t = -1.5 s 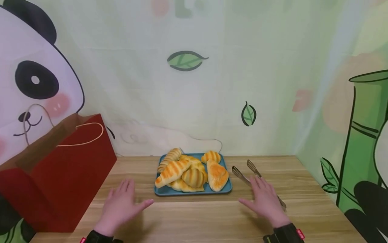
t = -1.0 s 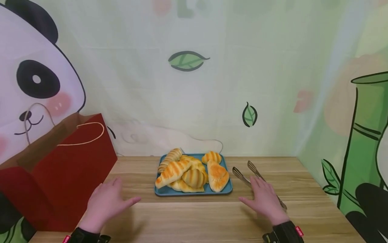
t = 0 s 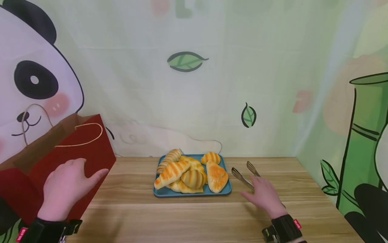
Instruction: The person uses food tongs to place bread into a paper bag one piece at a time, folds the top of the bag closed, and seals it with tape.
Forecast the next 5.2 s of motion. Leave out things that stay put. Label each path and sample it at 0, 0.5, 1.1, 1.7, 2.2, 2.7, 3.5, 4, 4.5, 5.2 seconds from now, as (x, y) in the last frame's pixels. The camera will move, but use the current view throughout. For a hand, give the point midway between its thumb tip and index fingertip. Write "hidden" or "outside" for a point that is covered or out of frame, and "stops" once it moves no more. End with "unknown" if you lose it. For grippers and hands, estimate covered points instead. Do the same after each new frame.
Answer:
red paper bag: (68, 155) (68, 155) (68, 155) (68, 155) (68, 155) (82, 170) (88, 164) (93, 160) (93, 161) (94, 163)
left hand: (103, 168) (85, 154) (76, 144) (83, 144) (85, 146) (82, 151) (91, 143) (98, 143) (93, 147) (92, 151)
right hand: (240, 179) (244, 178) (247, 177) stops

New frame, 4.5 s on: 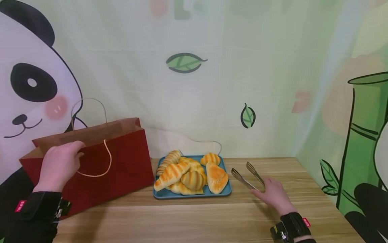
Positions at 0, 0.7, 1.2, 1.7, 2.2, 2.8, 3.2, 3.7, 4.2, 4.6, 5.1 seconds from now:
metal food tongs: (252, 181) (252, 181) (252, 181) (252, 181) (252, 181) (252, 178) (250, 173) (243, 169) (233, 169) (226, 172) (219, 177)
right hand: (250, 179) (250, 178) (250, 181) (250, 182) (249, 184) (249, 182) (247, 177) (240, 173) (231, 174) (224, 176) (218, 179)

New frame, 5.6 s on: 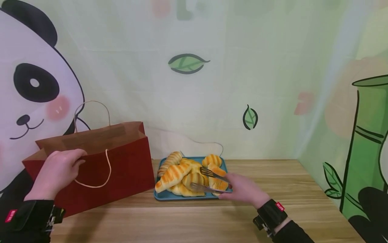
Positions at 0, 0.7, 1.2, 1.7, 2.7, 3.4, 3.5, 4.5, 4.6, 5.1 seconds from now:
metal food tongs: (216, 183) (215, 184) (215, 185) (215, 185) (216, 174) (207, 151) (206, 149) (191, 133) (189, 131) (179, 129)
small plump striped croissant: (194, 181) (194, 181) (194, 181) (194, 181) (195, 171) (184, 146) (183, 144) (168, 127) (165, 126) (155, 123)
right hand: (216, 183) (214, 184) (214, 184) (215, 184) (216, 174) (210, 155) (208, 153) (197, 140) (195, 139) (185, 136)

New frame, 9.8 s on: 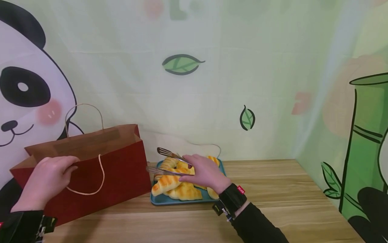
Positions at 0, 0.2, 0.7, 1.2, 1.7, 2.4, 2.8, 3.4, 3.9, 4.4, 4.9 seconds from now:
metal food tongs: (172, 165) (177, 169) (183, 176) (187, 178) stops
right hand: (180, 165) (183, 168) (188, 173) (192, 174) stops

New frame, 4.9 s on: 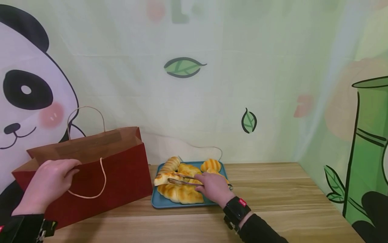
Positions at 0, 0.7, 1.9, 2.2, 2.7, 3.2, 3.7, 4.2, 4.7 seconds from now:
metal food tongs: (188, 180) (188, 180) (193, 172) (194, 171) (193, 166) (191, 158) (188, 150) (183, 145) (177, 139)
long orange-striped bread: (169, 178) (170, 177) (175, 169) (176, 168) (176, 161) (173, 153) (169, 145) (164, 139) (156, 133)
right hand: (194, 179) (193, 179) (198, 172) (198, 172) (198, 169) (195, 162) (193, 154) (188, 149) (183, 146)

